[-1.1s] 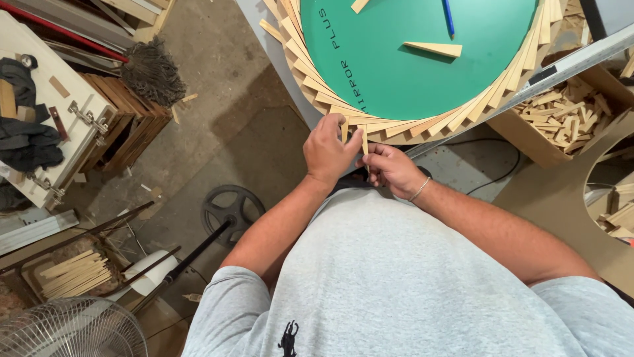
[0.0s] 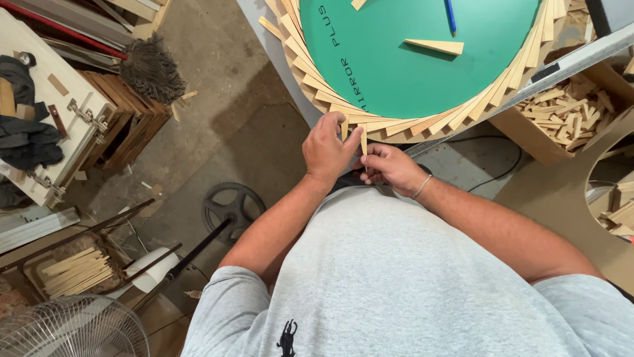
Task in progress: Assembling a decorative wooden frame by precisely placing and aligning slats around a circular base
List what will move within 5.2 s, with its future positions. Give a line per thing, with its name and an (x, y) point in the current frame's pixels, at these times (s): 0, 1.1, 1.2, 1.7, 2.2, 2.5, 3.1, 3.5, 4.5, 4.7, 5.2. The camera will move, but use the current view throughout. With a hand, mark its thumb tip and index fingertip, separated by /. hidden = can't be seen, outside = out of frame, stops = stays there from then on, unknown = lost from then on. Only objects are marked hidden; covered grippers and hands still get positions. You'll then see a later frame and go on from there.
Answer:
tapered wooden slat: hidden hidden outside (414, 125) (387, 159) (383, 155) (385, 151) stops
right hand: (360, 159)/(358, 157) outside outside (414, 133)/(409, 123) (390, 161)/(385, 157) (384, 156)/(382, 155) (387, 152)/(387, 150) (387, 155)/(388, 151) (388, 151)/(388, 149) stops

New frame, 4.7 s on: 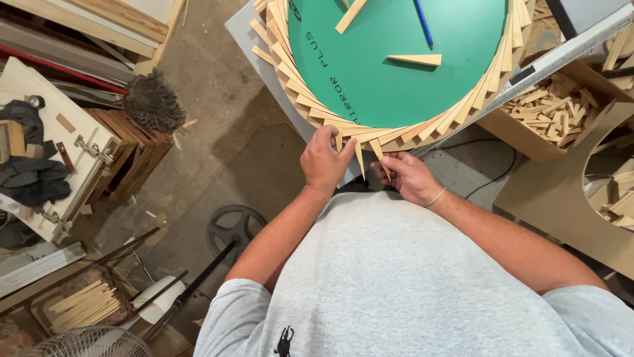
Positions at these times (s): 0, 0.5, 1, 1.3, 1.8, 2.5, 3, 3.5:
tapered wooden slat: (339, 142) (339, 142) (340, 142) (339, 143) (339, 143) (340, 141) (332, 156) (330, 152)
tapered wooden slat: (360, 159) (360, 158) (359, 159) (359, 159) (357, 155) (356, 149) (374, 81) (373, 75)
tapered wooden slat: (380, 159) (379, 158) (380, 159) (373, 167) (365, 163) (363, 168) (374, 107) (376, 100)
left hand: (356, 143)/(336, 136) (356, 143)/(336, 136) (356, 143)/(336, 136) (355, 144)/(336, 136) (356, 143)/(337, 137) (344, 151)/(336, 138) (325, 156)/(313, 129) (316, 154)/(308, 137)
right hand: (383, 159)/(383, 158) (383, 157)/(384, 157) (380, 161)/(380, 159) (372, 176)/(371, 173) (366, 175)/(364, 167) (365, 181)/(362, 171) (381, 117)/(385, 110) (359, 147)/(356, 133)

